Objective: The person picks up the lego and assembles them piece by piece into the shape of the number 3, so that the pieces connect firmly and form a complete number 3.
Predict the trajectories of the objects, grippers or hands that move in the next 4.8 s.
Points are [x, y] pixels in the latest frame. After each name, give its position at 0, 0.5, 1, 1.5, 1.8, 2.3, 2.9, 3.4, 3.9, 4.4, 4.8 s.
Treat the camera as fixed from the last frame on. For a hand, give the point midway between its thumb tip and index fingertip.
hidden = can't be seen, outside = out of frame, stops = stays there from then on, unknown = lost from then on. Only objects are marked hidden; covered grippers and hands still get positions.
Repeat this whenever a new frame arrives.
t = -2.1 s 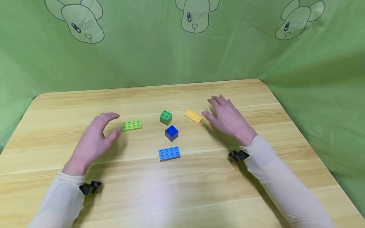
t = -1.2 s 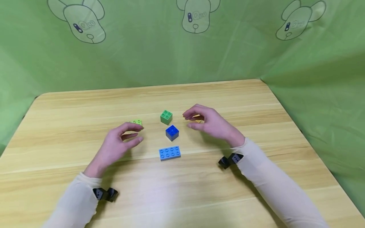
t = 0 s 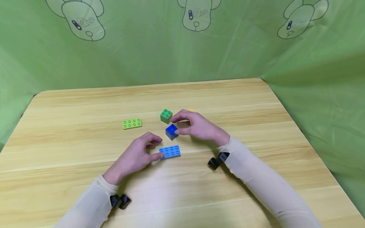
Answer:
dark blue square lego brick: [172, 132] [172, 132] [172, 132] [172, 132] [172, 131] [175, 134] [174, 142] [176, 145] stops
right hand: [183, 126] [181, 128] [179, 129] [179, 130] [180, 130] [181, 133] [181, 141] [183, 145] stops

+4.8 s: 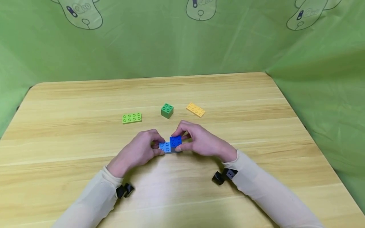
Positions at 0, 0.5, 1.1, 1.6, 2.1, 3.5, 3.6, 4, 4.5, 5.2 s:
left hand: [174, 148] [174, 148] [174, 148] [175, 148] [163, 126] [139, 114] [139, 116] [139, 118] [139, 120] [139, 118]

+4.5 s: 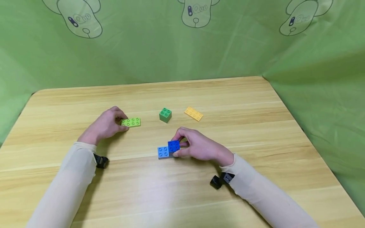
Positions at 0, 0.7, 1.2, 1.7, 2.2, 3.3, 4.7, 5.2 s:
lime green flat lego plate: [131, 122] [131, 120] [129, 118] [131, 118] [136, 120] [149, 128] [164, 136] [166, 139]
left hand: [138, 124] [137, 121] [135, 120] [137, 120] [142, 123] [154, 130] [167, 139] [170, 143]

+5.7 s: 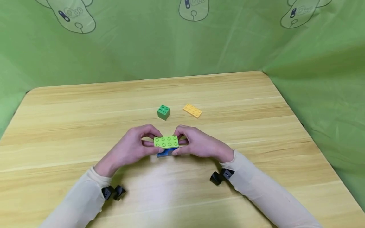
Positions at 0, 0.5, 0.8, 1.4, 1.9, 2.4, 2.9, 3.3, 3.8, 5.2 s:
left hand: [171, 145] [172, 146] [172, 147] [173, 147] [173, 147] [172, 147] [172, 147] [169, 142] [163, 119] [172, 108]

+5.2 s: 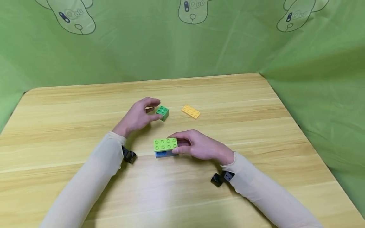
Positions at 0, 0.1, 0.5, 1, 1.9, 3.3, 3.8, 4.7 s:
green square lego brick: [163, 113] [163, 113] [163, 113] [164, 114] [162, 113] [162, 118] [167, 121] [169, 128]
left hand: [171, 109] [172, 109] [173, 112] [173, 114] [172, 113] [172, 118] [176, 121] [177, 129]

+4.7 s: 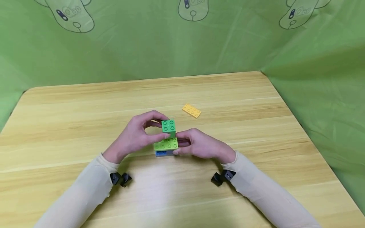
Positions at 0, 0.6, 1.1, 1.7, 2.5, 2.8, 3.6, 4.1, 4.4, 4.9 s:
green square lego brick: [169, 128] [171, 134] [171, 137] stops
left hand: [178, 129] [180, 135] [180, 137] [182, 140] [182, 141] stops

